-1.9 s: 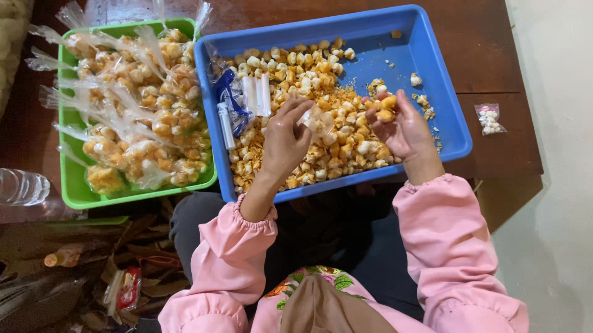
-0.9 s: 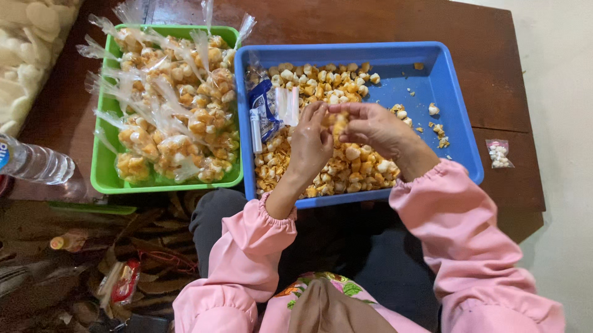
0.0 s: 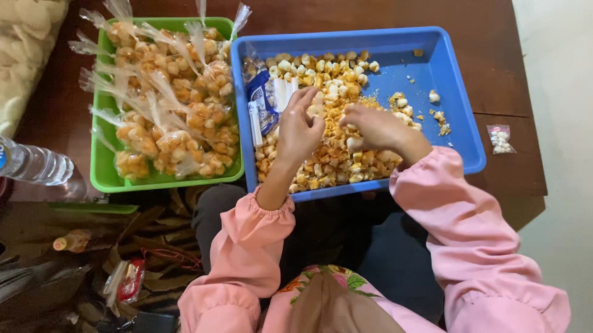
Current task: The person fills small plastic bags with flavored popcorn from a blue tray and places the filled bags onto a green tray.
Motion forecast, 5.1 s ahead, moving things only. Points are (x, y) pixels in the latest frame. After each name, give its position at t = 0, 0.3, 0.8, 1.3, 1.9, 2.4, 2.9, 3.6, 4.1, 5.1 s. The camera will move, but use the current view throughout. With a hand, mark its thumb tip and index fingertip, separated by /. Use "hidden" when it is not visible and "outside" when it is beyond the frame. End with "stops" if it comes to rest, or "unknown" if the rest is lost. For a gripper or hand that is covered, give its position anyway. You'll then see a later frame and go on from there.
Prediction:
small clear plastic bag of popcorn: (317, 111) (312, 123) (318, 119) (306, 121) (310, 125) (308, 130) (309, 142) (312, 139) (319, 161) (330, 132)
few pale popcorn pieces: (354, 142) (357, 141) (346, 109) (316, 110) hidden hidden hidden hidden hidden hidden
left hand: (317, 121)/(318, 89) (306, 125)/(318, 112) (305, 125)/(317, 104) (292, 124)/(302, 115) (300, 121)/(309, 96) (295, 103)/(305, 82) (323, 124)/(323, 143) (321, 126)/(317, 125) (329, 153)/(329, 150) (331, 119)/(330, 114)
right hand: (350, 143)/(341, 123) (354, 150)/(352, 138) (340, 118)/(336, 99) (319, 117)/(314, 101) (313, 129)/(307, 114) (313, 106)/(327, 113) (324, 81)/(349, 94) (332, 133)/(336, 140) (324, 127)/(335, 151) (334, 120)/(334, 117)

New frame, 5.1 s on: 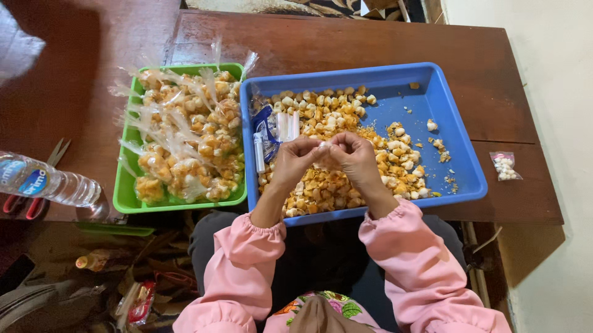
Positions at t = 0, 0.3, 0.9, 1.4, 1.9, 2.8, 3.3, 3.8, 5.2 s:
small clear plastic bag of popcorn: (325, 159) (320, 161) (320, 164) (337, 167) (291, 151) (205, 174) hidden hidden hidden
pile of knotted popcorn bags: (187, 135) (187, 135) (187, 135) (187, 135) (187, 135) (187, 135) (185, 122) (191, 118) (190, 107)
left hand: (326, 147)/(325, 143) (325, 146)/(326, 148) (321, 153)/(328, 153) (342, 161)/(339, 175) (288, 148)/(274, 131) (226, 156)/(222, 153) (215, 178)/(164, 146) (179, 149)/(188, 140) (171, 162)/(132, 128)
right hand: (329, 149)/(328, 146) (324, 154)/(322, 147) (328, 153)/(329, 169) (363, 134)/(367, 149) (295, 163)/(296, 135) (199, 157)/(191, 153) (181, 133)/(171, 122) (179, 133)/(168, 112) (196, 137)/(190, 113)

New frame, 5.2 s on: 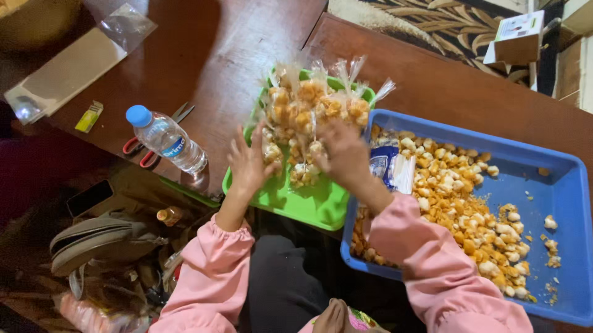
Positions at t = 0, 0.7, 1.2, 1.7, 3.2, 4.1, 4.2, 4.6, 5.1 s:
left hand: (276, 161)/(259, 121) (292, 161)/(291, 124) (310, 126)/(304, 87) (301, 114)/(291, 90) (302, 170)/(300, 160) (300, 167)/(301, 147) (305, 147)/(302, 121) (322, 95)/(322, 73) (331, 110)/(321, 92)
right hand: (314, 151)/(320, 129) (318, 167)/(321, 142) (316, 126)/(330, 92) (310, 110)/(321, 96) (311, 191)/(313, 165) (312, 176)/(300, 151) (324, 146)/(310, 124) (331, 100)/(332, 81) (399, 139)/(404, 129)

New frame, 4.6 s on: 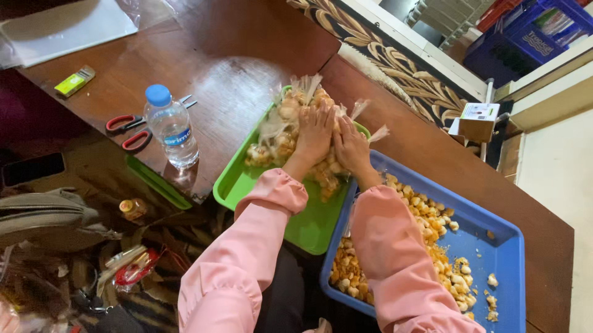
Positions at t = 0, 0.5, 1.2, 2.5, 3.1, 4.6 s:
pile of knotted popcorn bags: (310, 131) (323, 135) (325, 144) stops
blue and white pack of plastic bags: (374, 207) (374, 207) (378, 204) (377, 208) (392, 219) (392, 219)
empty clear plastic bag: hidden hidden (392, 201) (429, 230) (421, 248) (425, 262)
left hand: (329, 126)/(334, 107) (341, 142)/(336, 123) (381, 211)/(383, 196) (379, 197)/(385, 195) (404, 222)/(405, 216) (434, 262)/(429, 234)
right hand: (335, 133)/(339, 116) (391, 183)/(396, 175) (387, 206)/(391, 209) (470, 233)/(455, 246) (458, 265)/(442, 269) (433, 262)/(434, 262)

